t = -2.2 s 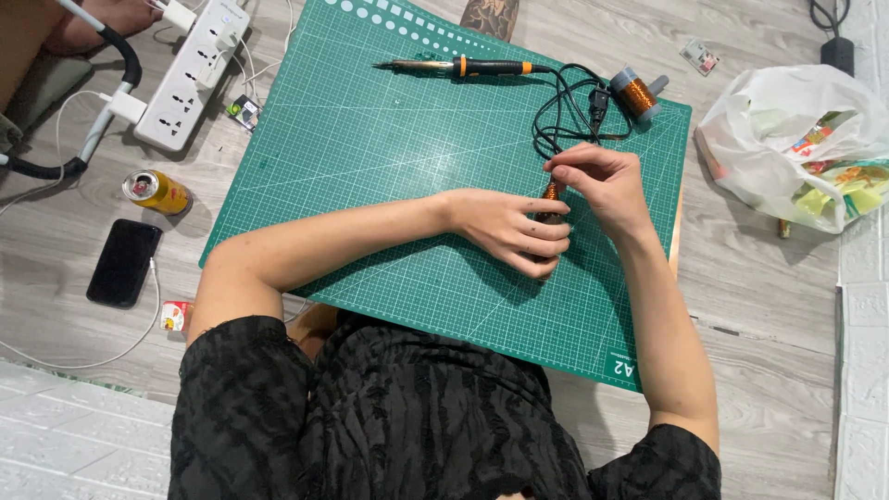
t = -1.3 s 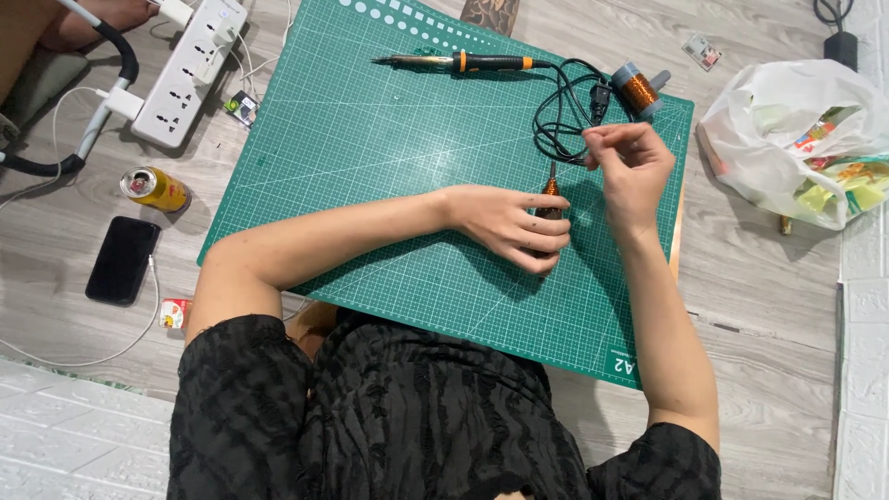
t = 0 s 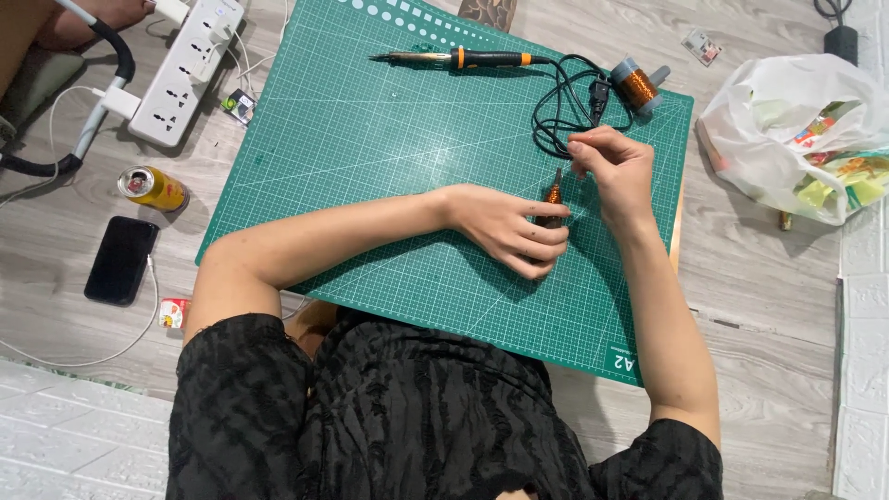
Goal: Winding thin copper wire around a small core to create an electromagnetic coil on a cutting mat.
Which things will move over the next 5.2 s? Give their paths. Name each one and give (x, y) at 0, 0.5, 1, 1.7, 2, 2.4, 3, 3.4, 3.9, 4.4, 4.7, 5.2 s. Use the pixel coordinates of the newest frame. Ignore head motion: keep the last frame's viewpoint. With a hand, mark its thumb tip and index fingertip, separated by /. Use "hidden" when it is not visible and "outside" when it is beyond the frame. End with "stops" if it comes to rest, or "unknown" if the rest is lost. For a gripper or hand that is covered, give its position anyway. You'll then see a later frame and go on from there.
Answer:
right hand: (571, 144)/(573, 139) (564, 164)/(559, 151) (548, 179)/(556, 171) (592, 141)/(599, 138) (564, 159)/(568, 149) (550, 165)/(558, 154) (559, 168)/(557, 146) (559, 157)/(549, 138) (569, 140)/(568, 116) (574, 144)/(585, 128) (560, 145)/(572, 132) (614, 127)/(605, 143)

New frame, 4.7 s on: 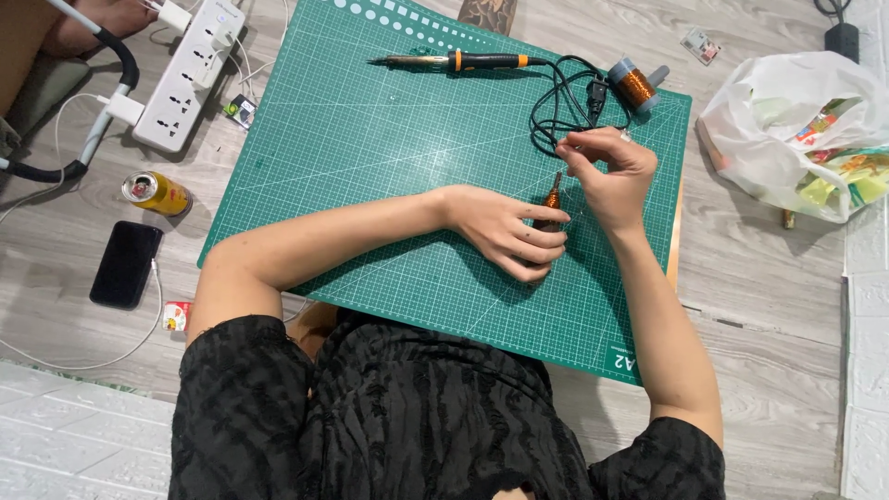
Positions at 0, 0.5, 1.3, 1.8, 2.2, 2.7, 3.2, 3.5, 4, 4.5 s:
copper-wound motor armature core: (546, 226) (544, 222) (544, 218) (546, 218) (545, 217) (546, 217) (547, 216) (545, 212) (544, 204) (545, 213)
left hand: (539, 259)/(543, 263) (539, 255)/(545, 257) (541, 249)/(545, 255) (543, 246)/(548, 254) (544, 246)/(548, 254) (538, 235)/(552, 254) (540, 238)/(553, 254) (545, 237)/(557, 248) (550, 235)/(556, 236) (547, 243)/(551, 247)
right hand: (559, 147)/(570, 134) (611, 128)/(602, 144) (628, 124)/(613, 118) (633, 119)/(622, 107) (670, 112)/(656, 110) (650, 127)/(654, 114) (676, 151)/(649, 147) (695, 153)/(696, 196) (606, 179)/(606, 168) (600, 163)/(588, 168)

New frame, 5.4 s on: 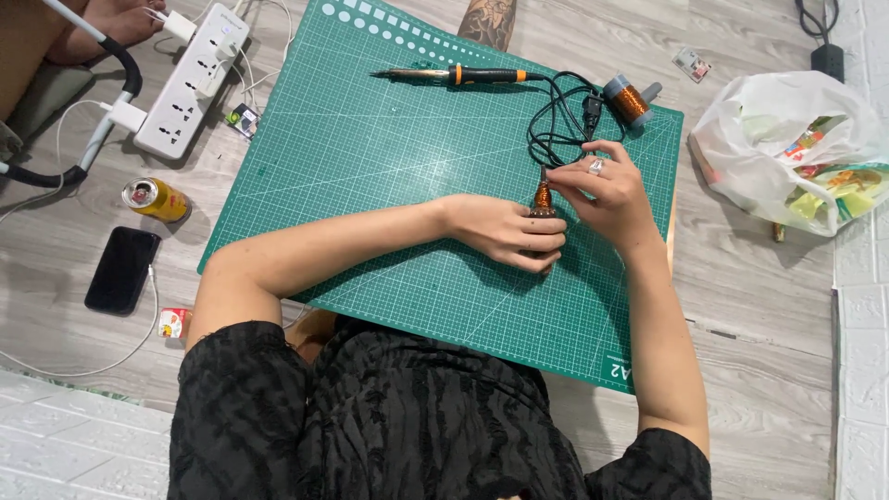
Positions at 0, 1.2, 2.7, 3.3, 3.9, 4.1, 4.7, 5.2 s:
copper-wound motor armature core: (540, 222) (543, 224) (543, 229) (542, 229) (542, 238) (542, 236) (547, 216) (533, 184)
left hand: (538, 244)/(553, 257) (534, 239)/(549, 258) (536, 251)/(547, 261) (534, 252)/(543, 261) (531, 260)/(537, 274) (526, 252)/(537, 269) (544, 249)/(552, 253) (554, 201)/(563, 191)
right hand: (551, 175)/(549, 179) (565, 148)/(562, 141) (560, 158)/(553, 173) (593, 128)/(589, 138) (606, 124)/(596, 127) (624, 126)/(617, 128) (624, 134)/(612, 134) (584, 154)/(579, 144)

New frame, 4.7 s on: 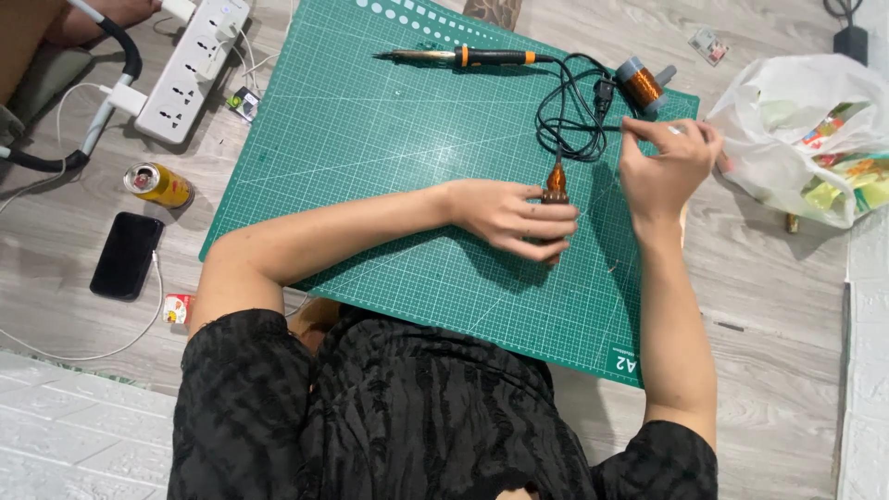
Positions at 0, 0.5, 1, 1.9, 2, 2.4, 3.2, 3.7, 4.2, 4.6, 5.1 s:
copper-wound motor armature core: (554, 207) (540, 174) (519, 153) (532, 171) (536, 180) (531, 187) (530, 183) stops
left hand: (551, 240)/(559, 244) (561, 191)/(571, 181) (552, 157)/(548, 145) (553, 186)/(551, 164) (555, 195)/(555, 175) (550, 205)/(552, 176) (546, 200)/(553, 167) (545, 201)/(546, 169) (529, 197)/(541, 176) (534, 259)/(541, 180) (541, 189)/(551, 170)
right hand: (635, 121)/(623, 120) (593, 142)/(588, 131) (567, 154)/(567, 154) (573, 184)/(569, 177) (577, 187)/(566, 174) (570, 176)/(574, 179) (562, 182)/(568, 181) (556, 202)/(562, 188) (557, 198)/(563, 188) (554, 199)/(559, 189) (559, 191)/(562, 183)

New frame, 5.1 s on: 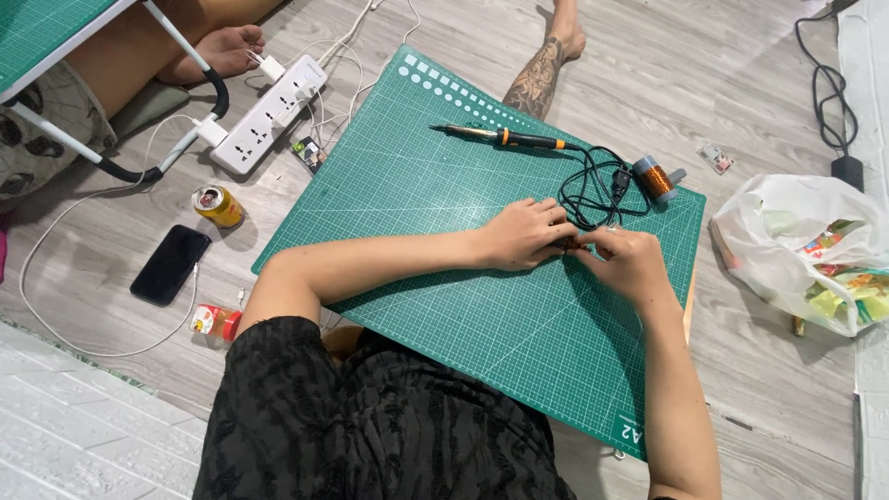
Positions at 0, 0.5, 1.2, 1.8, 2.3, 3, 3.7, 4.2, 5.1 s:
copper-wound motor armature core: (547, 237) (544, 210) (553, 221) (552, 239) (550, 225) (551, 216) (558, 239) (546, 233) (549, 229)
left hand: (561, 247)/(572, 231) (566, 217)/(562, 202) (575, 231)/(576, 209) (568, 256)/(578, 230) (567, 237)/(571, 222) (571, 224)/(575, 207) (569, 253)/(576, 235) (568, 250)/(561, 224) (561, 244)/(558, 221)
right hand: (578, 250)/(581, 242) (578, 225)/(575, 219) (586, 229)/(576, 225) (589, 222)/(592, 223) (577, 234)/(581, 239) (583, 235)/(574, 239) (590, 233)/(585, 232) (578, 232)/(582, 239) (584, 241)/(583, 249)

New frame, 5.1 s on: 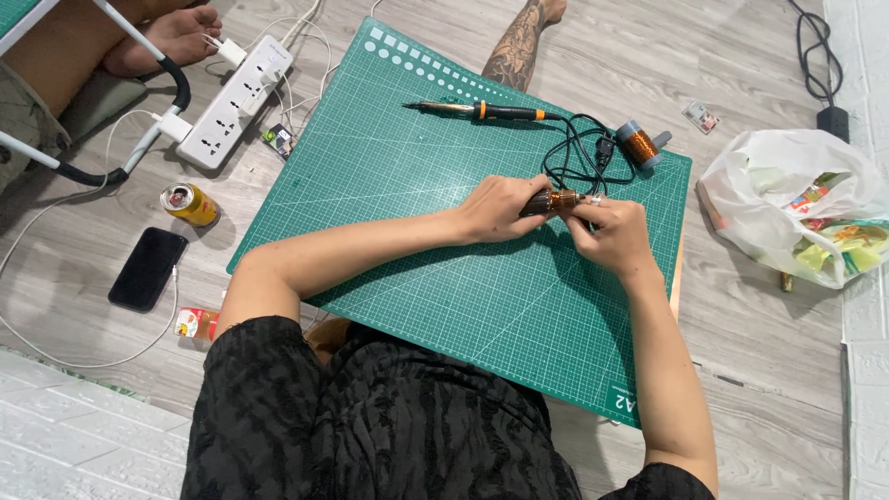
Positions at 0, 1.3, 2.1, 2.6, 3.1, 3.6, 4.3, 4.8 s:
copper-wound motor armature core: (533, 204) (530, 197) (533, 231) (534, 207) (531, 194) (535, 228) (536, 198) (531, 190)
left hand: (546, 218)/(543, 195) (554, 205)/(539, 192) (549, 242)/(549, 221) (546, 219)/(547, 196) (555, 205)/(546, 185) (549, 241)/(553, 214) (556, 212)/(547, 188) (557, 196)/(544, 176)
right hand: (569, 214)/(570, 222) (570, 214)/(557, 214) (570, 201)/(584, 211) (558, 212)/(559, 216) stops

